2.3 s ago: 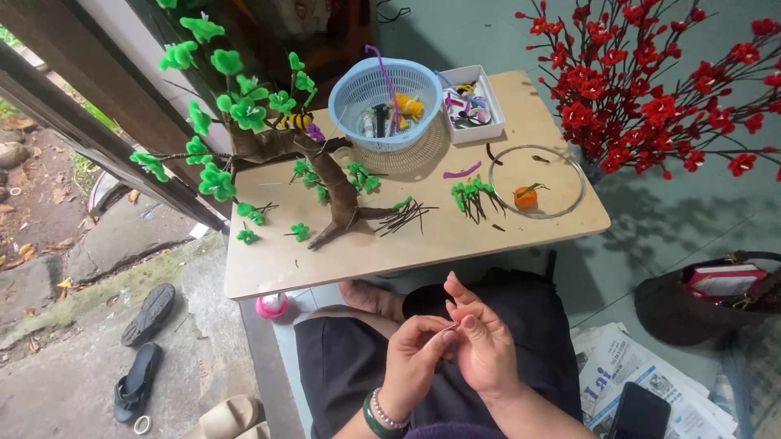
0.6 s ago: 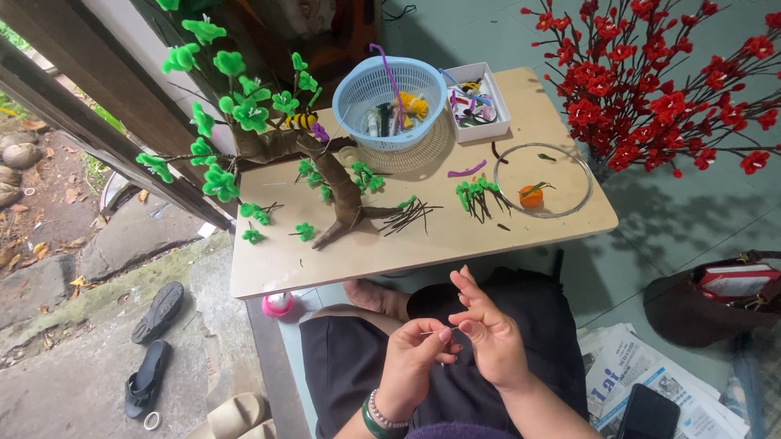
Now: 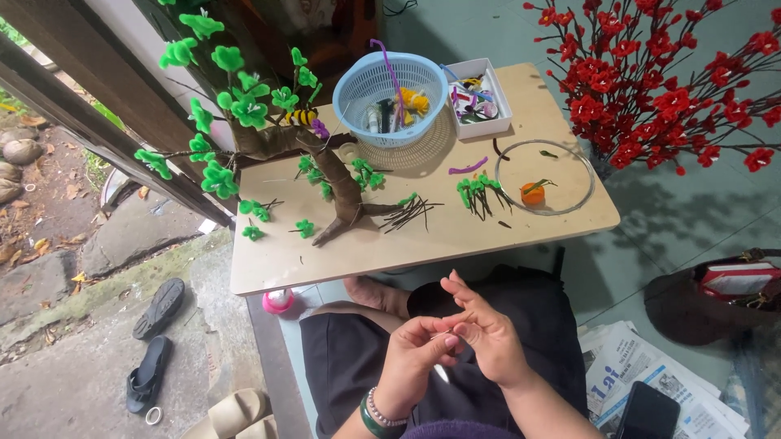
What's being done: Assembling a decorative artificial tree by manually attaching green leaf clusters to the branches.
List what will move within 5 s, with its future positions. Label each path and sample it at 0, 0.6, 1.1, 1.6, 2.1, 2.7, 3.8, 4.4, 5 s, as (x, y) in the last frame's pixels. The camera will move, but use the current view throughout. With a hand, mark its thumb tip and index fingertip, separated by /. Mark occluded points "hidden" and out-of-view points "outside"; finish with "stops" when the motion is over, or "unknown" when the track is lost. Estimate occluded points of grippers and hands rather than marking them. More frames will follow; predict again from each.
thin wire stem wrapped in brown tape: (449, 332) (449, 333) (458, 332) (462, 333) (453, 331) (460, 323) (459, 321) (437, 305) (408, 312)
roll of brown floral tape: (442, 373) (439, 378) (464, 365) (452, 367) (440, 370) (443, 369) hidden hidden hidden
left hand: (450, 338)/(449, 329) (452, 338)/(446, 340) (456, 341)/(455, 339) (460, 350)/(455, 344) (454, 344)/(447, 340) (450, 342)/(447, 328) (444, 337)/(444, 334) (427, 321)/(427, 321) (332, 324)/(330, 324)
right hand: (453, 326)/(441, 329) (451, 328)/(462, 335) (463, 322)/(468, 329) (463, 325)/(464, 329) (459, 331)/(456, 330) (469, 327)/(456, 310) (472, 314)/(482, 324) (431, 334)/(432, 342) (399, 400)/(405, 403)

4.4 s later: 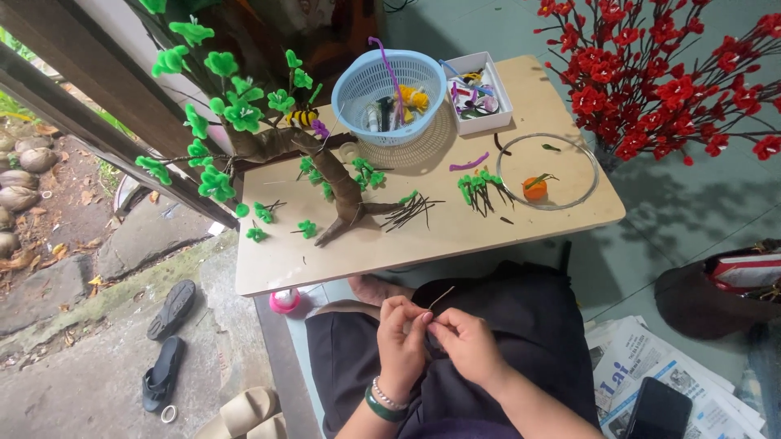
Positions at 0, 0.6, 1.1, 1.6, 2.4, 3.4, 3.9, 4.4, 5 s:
thin wire stem wrapped in brown tape: (438, 300) (410, 307) (386, 314) (424, 330) (437, 327) (437, 327) (436, 325) (431, 270) (426, 219)
left hand: (428, 317)/(428, 317) (335, 320)/(333, 321) (374, 335)/(377, 339) (414, 336)/(418, 338) (434, 345)/(430, 347) (431, 343)/(432, 344) (431, 344)/(431, 343) (421, 294)/(430, 270) (339, 299)/(342, 286)
right hand: (433, 329)/(434, 337) (402, 395)/(408, 397) (448, 343)/(434, 336) (437, 324)/(429, 326) (446, 321)/(434, 306) (443, 316)/(463, 326) (441, 317)/(448, 322) (443, 309)/(439, 304) (472, 286)/(471, 286)

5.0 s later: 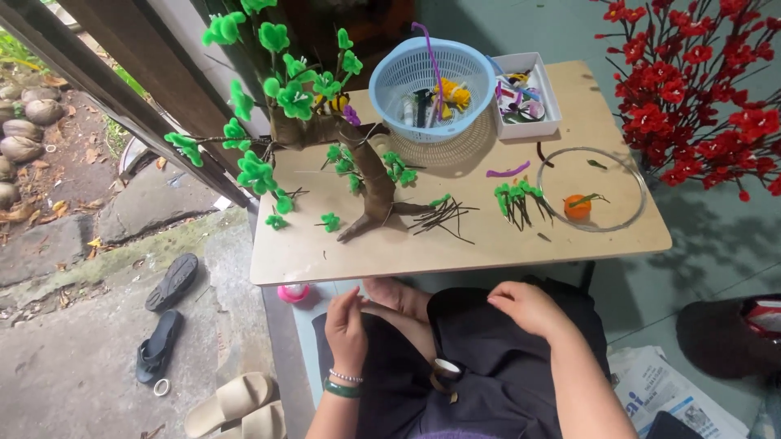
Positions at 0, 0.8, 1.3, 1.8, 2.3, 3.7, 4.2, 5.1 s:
roll of brown floral tape: (447, 371) (447, 371) (447, 371) (447, 371) (447, 371) (429, 382) (454, 373) (460, 383)
thin bare metal wire: hidden hidden hidden hidden (492, 264) (411, 356) (427, 327) (438, 345)
bunch of green leaf sprigs with brown stems: (519, 198) (514, 201) (510, 216) (502, 232) stops
left hand: (357, 303)/(361, 290) (373, 314)/(377, 302) (382, 314)/(387, 304) (487, 261)/(491, 251) (479, 276)/(482, 261) (405, 354)/(409, 345) (420, 347)/(424, 340) (430, 361)/(438, 336)
right hand: (495, 302)/(493, 302) (535, 229)/(533, 216) (490, 261)/(495, 250) (510, 270)/(512, 262) (503, 261)/(507, 258) (433, 362)/(426, 360) (451, 346)/(447, 344) (449, 345)/(439, 303)

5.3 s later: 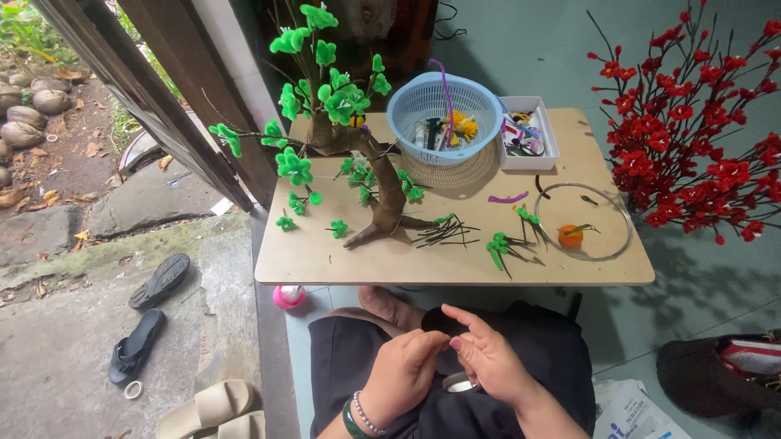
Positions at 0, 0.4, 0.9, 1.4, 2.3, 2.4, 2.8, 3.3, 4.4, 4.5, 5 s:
roll of brown floral tape: (460, 383) (465, 380) (472, 377) (478, 374) (470, 379) (469, 382) hidden hidden hidden hidden hidden
thin bare metal wire: (448, 343) (456, 359) (459, 330) (457, 336) (467, 341) (468, 351) hidden hidden (464, 342) hidden hidden
left hand: (436, 354)/(446, 341) (444, 359)/(447, 366) (453, 343)/(462, 322) (448, 335)/(450, 334) (465, 345)/(465, 343) (469, 363)/(467, 367) (468, 360)/(473, 366) (454, 328)/(455, 328) (475, 361)/(473, 338) (467, 343)/(469, 328) (470, 346)/(465, 341)
right hand: (454, 343)/(444, 308) (460, 363)/(456, 358) (466, 334)/(465, 344) (463, 345)/(459, 336) (470, 347)/(468, 341) (473, 354)/(467, 349) (478, 349)/(478, 351) (469, 323)/(469, 318) (479, 332)/(489, 336) (474, 333)/(489, 339) (470, 336)/(472, 334)

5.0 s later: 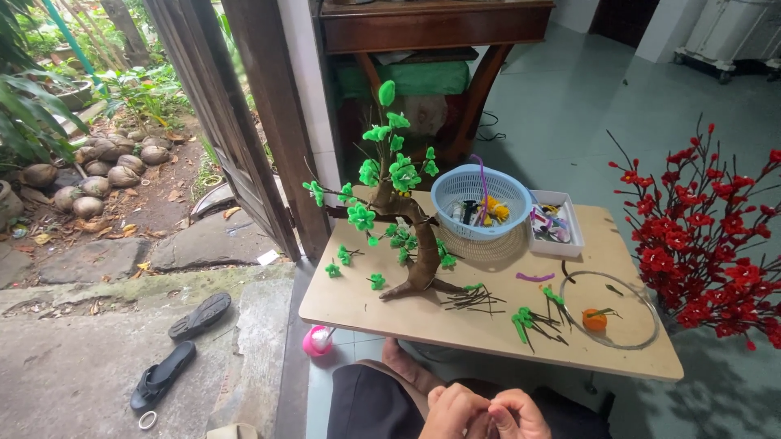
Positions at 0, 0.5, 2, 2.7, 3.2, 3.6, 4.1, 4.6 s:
thin bare metal wire: hidden hidden (461, 428) (497, 414) (490, 408) (489, 393) (497, 392) (495, 413)
left hand: (493, 416)/(489, 408) (474, 409)/(476, 413) (469, 406)/(481, 416) (496, 425)/(508, 400) (494, 419)/(491, 397) (481, 409)/(473, 375) (496, 403)/(498, 389) (487, 418)/(492, 410)
right hand: (492, 413)/(495, 412) (489, 430)/(488, 418) (482, 413)/(477, 409) (506, 415)/(502, 410) (505, 414)/(505, 414) (517, 403)/(516, 402) (506, 396)/(502, 399) (495, 404)/(499, 403)

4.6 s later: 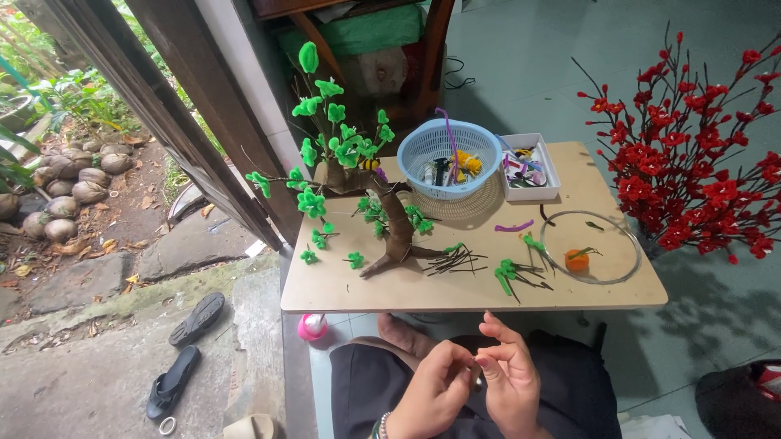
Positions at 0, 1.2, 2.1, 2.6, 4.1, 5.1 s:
thin bare metal wire: (476, 370) (478, 359) (481, 360) (470, 342) (465, 356) (471, 346)
left hand: (468, 376)/(472, 367) (465, 388)/(479, 360) (462, 383)/(469, 370) (478, 350)/(476, 342) (476, 365)/(478, 363) (470, 349)/(471, 348)
right hand: (476, 360)/(480, 359) (488, 350)/(486, 355) (500, 345)/(492, 347) (493, 343)/(493, 346) (517, 364)/(495, 360) (516, 344)/(488, 326)

